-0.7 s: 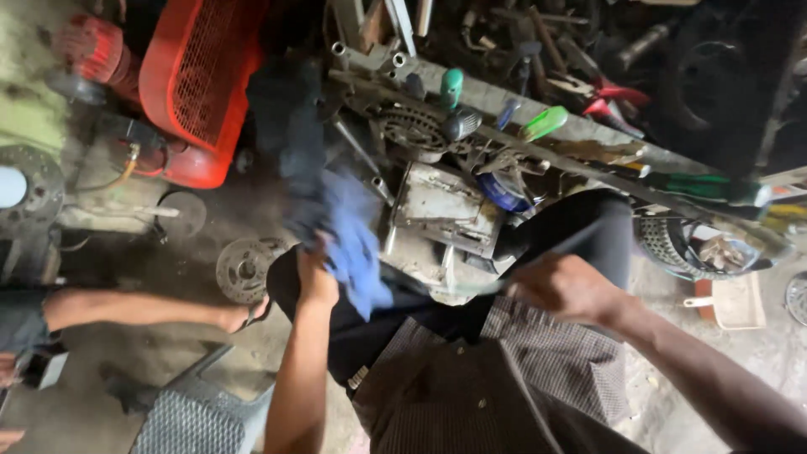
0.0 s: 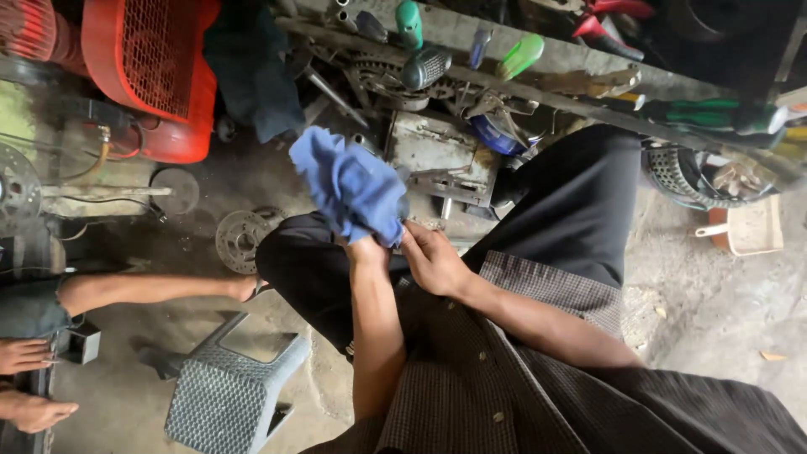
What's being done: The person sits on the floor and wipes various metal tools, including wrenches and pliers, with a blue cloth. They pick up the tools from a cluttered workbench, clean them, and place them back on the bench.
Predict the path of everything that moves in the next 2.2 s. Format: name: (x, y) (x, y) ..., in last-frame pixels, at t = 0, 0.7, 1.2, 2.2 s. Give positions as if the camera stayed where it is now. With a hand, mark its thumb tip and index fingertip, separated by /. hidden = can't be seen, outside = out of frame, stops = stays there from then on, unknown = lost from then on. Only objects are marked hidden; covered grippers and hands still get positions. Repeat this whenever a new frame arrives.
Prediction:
blue cloth: (351, 187) (387, 216) (430, 244) (451, 256)
slender metal wrench: (411, 231) (414, 239) (435, 243) (473, 251)
left hand: (354, 184)/(370, 170) (354, 200)/(381, 193) (419, 267)/(438, 216) (465, 233)/(441, 240)
right hand: (402, 231)/(394, 234) (412, 240)/(421, 239) (452, 251)/(465, 266) (485, 259)/(510, 258)

